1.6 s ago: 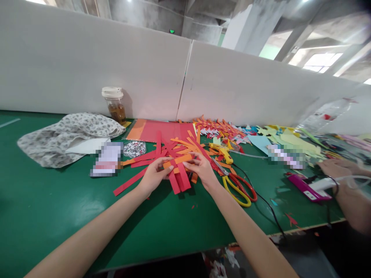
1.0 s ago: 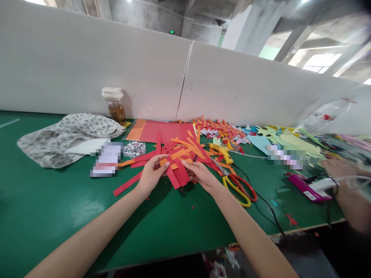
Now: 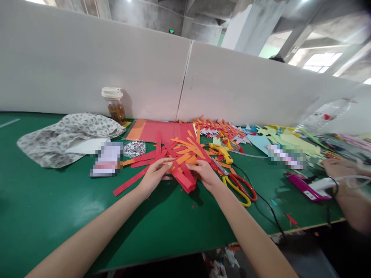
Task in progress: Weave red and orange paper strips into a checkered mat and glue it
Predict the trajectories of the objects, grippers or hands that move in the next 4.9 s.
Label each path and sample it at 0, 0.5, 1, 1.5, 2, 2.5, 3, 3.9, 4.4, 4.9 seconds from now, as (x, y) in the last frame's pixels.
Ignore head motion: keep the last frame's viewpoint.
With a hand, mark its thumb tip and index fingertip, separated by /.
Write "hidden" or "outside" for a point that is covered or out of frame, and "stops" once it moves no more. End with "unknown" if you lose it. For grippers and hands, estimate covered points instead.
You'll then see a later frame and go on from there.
left hand: (174, 162)/(175, 159) (176, 167)/(176, 160) (176, 167)/(175, 165) (178, 171)/(174, 168) (179, 171)/(175, 166) (179, 174)/(173, 167) (174, 165)/(173, 158) (178, 172)/(176, 162) (176, 169)/(175, 160) (176, 170)/(174, 168)

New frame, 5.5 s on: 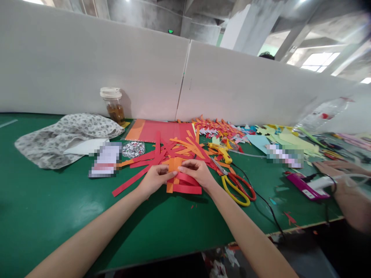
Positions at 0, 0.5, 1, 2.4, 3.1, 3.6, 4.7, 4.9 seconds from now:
red and orange woven paper strips: (181, 178) (178, 174) (178, 174) (178, 177) (181, 185) (183, 186) (183, 183) (183, 182)
left hand: (179, 173)/(175, 175) (175, 166)/(176, 166) (175, 167)/(175, 168) (176, 169)/(169, 166) (179, 178)/(176, 175) (180, 178)/(177, 177) (178, 174)/(173, 173) (178, 173)/(174, 173)
right hand: (179, 169)/(181, 166) (178, 170)/(178, 169) (177, 173)/(177, 171) (177, 171)/(178, 171) (176, 170)/(180, 174) (179, 165)/(182, 169) (185, 171)/(184, 159) (186, 171)/(184, 158)

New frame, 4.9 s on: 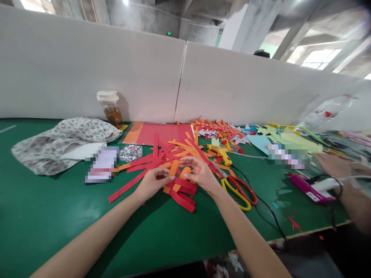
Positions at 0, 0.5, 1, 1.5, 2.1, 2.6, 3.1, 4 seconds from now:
red and orange woven paper strips: (180, 186) (179, 186) (178, 185) (179, 182) (179, 180) (180, 181) (179, 182) (175, 173)
left hand: (175, 177)/(171, 177) (174, 176)/(171, 175) (177, 181)/(176, 175) (173, 173)/(173, 181) (174, 174)/(171, 183) (173, 172)/(173, 181) (174, 174)/(172, 183) (171, 169)/(172, 174)
right hand: (183, 175)/(181, 161) (181, 175)/(181, 161) (178, 171)/(180, 161) (178, 170)/(182, 161) (176, 173)/(181, 168) (178, 172)/(183, 170) (177, 173)/(178, 171) (176, 173)/(177, 164)

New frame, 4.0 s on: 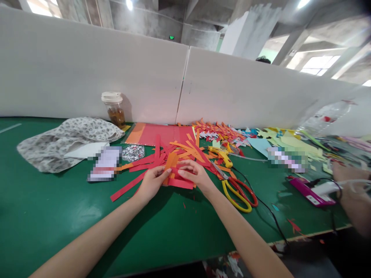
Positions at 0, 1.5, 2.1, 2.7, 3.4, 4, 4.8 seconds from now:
left hand: (174, 169)/(174, 174) (175, 172)/(175, 170) (176, 174)/(176, 171) (175, 172)/(176, 170) (174, 172)/(173, 167) (175, 175)/(170, 171) (175, 173)/(169, 166)
right hand: (178, 173)/(179, 164) (176, 177)/(176, 175) (178, 174)/(181, 168) (179, 172)/(182, 166) (180, 173)/(184, 160) (184, 165)/(189, 154) (181, 170)/(184, 158)

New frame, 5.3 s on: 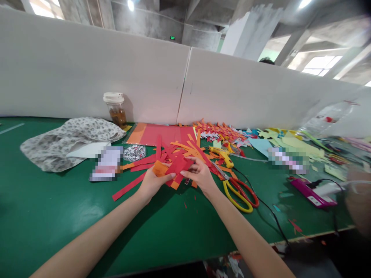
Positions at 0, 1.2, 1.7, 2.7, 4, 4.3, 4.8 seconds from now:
red and orange woven paper strips: (174, 170) (177, 173) (177, 176) (179, 178) (179, 176) (178, 173) (178, 171)
left hand: (177, 174)/(170, 166) (178, 173)/(174, 176) (179, 176)/(174, 178) (176, 173)/(176, 175) (179, 175)/(178, 174) (176, 172)/(176, 171) (177, 171)/(175, 172)
right hand: (182, 172)/(186, 159) (184, 169)/(189, 156) (187, 171)/(186, 154) (180, 174)/(184, 158) (179, 172)/(185, 158) (188, 162)/(193, 156) (190, 160)/(197, 155)

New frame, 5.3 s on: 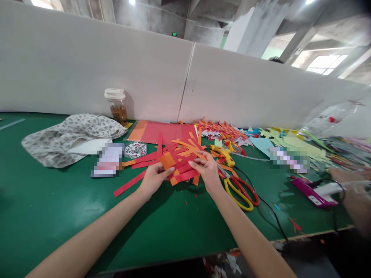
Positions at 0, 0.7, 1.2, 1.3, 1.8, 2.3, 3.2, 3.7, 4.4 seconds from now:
right hand: (190, 161)/(197, 153) (196, 158)/(202, 152) (194, 161)/(200, 153) (193, 163)/(199, 153) (192, 164)/(190, 159) (191, 164)/(191, 159) (194, 161)/(194, 157) (192, 163)/(195, 154) (184, 170)/(184, 163)

